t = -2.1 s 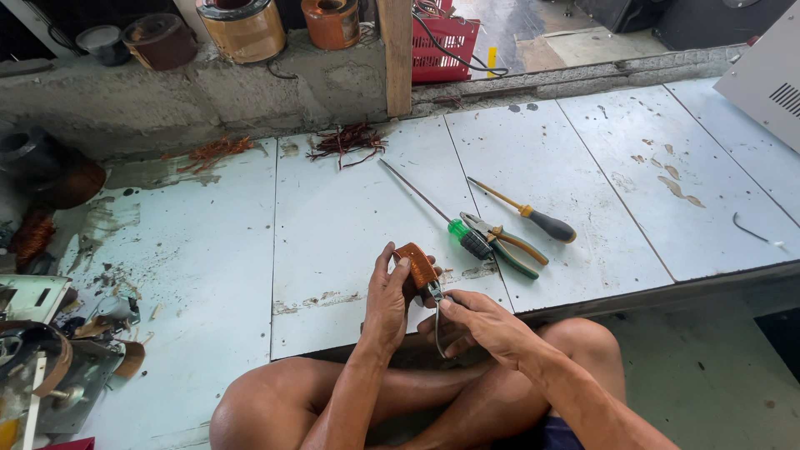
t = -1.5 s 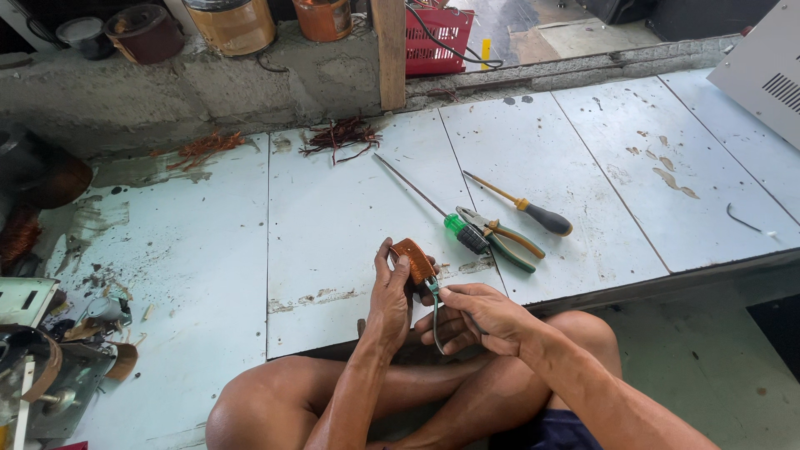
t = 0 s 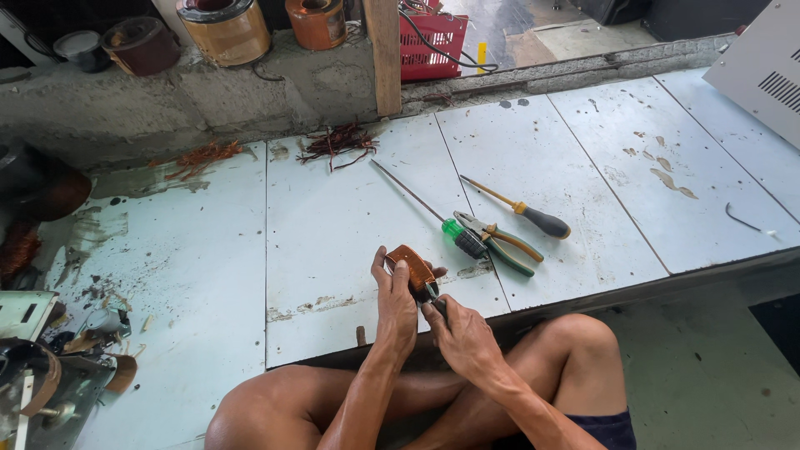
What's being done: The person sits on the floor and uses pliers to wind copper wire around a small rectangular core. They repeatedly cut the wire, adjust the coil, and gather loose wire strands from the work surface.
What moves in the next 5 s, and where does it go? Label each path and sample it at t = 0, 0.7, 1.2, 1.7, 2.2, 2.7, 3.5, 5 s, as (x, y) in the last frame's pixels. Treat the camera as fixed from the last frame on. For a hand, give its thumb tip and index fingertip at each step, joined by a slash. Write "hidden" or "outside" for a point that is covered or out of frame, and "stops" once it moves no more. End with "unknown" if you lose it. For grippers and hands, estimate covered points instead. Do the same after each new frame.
small dark-handled wire cutters: (439, 305) (437, 299) (435, 294) (447, 289) (419, 286) (457, 255) (450, 298) (441, 311)
right hand: (426, 305)/(440, 323) (420, 300)/(435, 319) (419, 296)/(433, 311) (427, 288)/(434, 299) (430, 275)/(427, 276) (443, 258)/(439, 266) (436, 304)/(441, 306) (433, 303)/(429, 325)

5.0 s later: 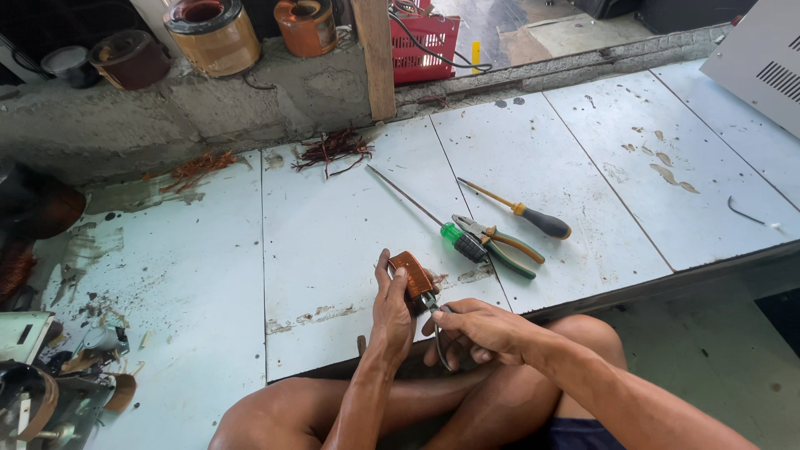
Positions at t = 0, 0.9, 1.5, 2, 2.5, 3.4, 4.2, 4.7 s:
small dark-handled wire cutters: (439, 321) (437, 316) (440, 306) (438, 301) (437, 304) (443, 291) (415, 294) (453, 307)
right hand: (430, 314)/(426, 335) (432, 305)/(432, 330) (434, 309)/(450, 326) (429, 305)/(444, 324) (421, 306)/(439, 324) (432, 293)/(432, 273) (422, 292)/(423, 288) (439, 314)/(441, 322)

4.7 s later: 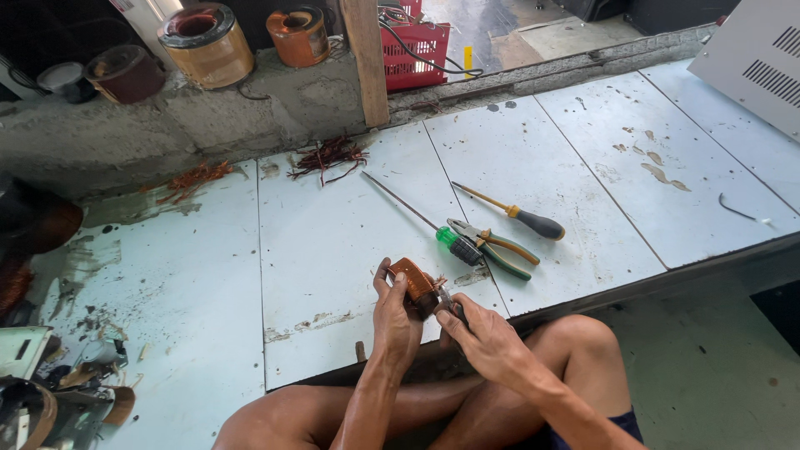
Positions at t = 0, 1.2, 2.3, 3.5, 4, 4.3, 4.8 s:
small dark-handled wire cutters: (454, 309) (449, 319) (437, 308) (433, 300) (440, 300) (434, 301) (431, 301)
left hand: (398, 275)/(389, 260) (405, 281)/(395, 263) (404, 281)/(396, 263) (409, 278)/(393, 259) (418, 276)/(399, 259) (414, 273)/(395, 255) (399, 272)/(392, 259)
right hand: (439, 316)/(442, 323) (438, 311)/(436, 337) (456, 329)/(452, 322) (424, 309)/(436, 318) (430, 307)/(439, 318) (424, 306)/(436, 317) (423, 309)/(437, 310)

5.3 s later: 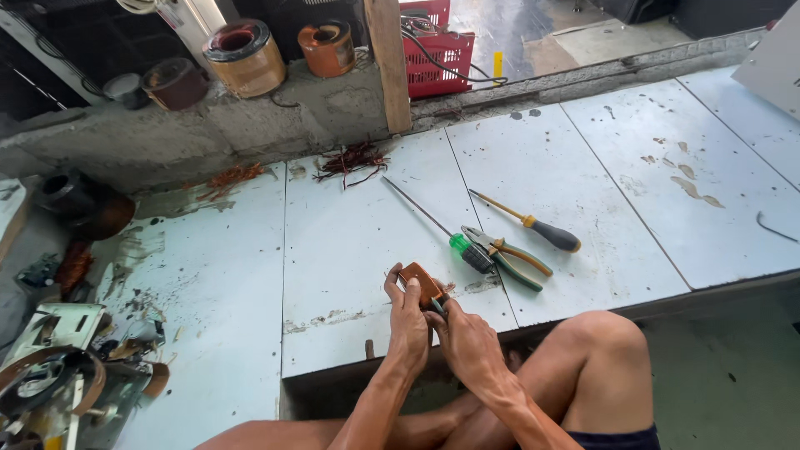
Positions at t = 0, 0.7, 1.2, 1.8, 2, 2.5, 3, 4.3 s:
small dark-handled wire cutters: (439, 307) (441, 294) (449, 302) (470, 296) (477, 294) (449, 329) (479, 290) (447, 323)
right hand: (429, 316)/(444, 320) (444, 293)/(437, 276) (439, 298)/(440, 281) (424, 311)/(425, 302) (462, 301)/(459, 296) (439, 332)/(440, 348) (465, 297)/(476, 293) (439, 318)/(436, 338)

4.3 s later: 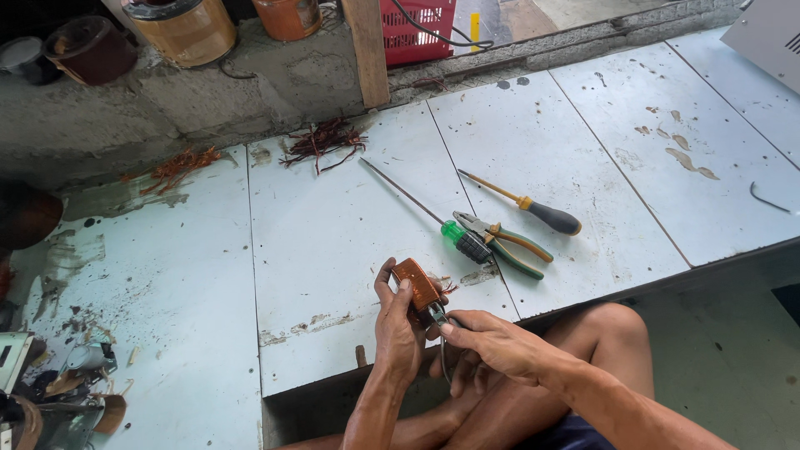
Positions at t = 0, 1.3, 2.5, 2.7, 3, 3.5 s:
small dark-handled wire cutters: (446, 330) (452, 326) (449, 315) (444, 313) (444, 315) (447, 321)
right hand: (437, 326)/(435, 347) (440, 329)/(451, 349) (444, 323)/(463, 328) (442, 321)/(461, 328) (441, 327)/(456, 331) (435, 328)/(453, 335)

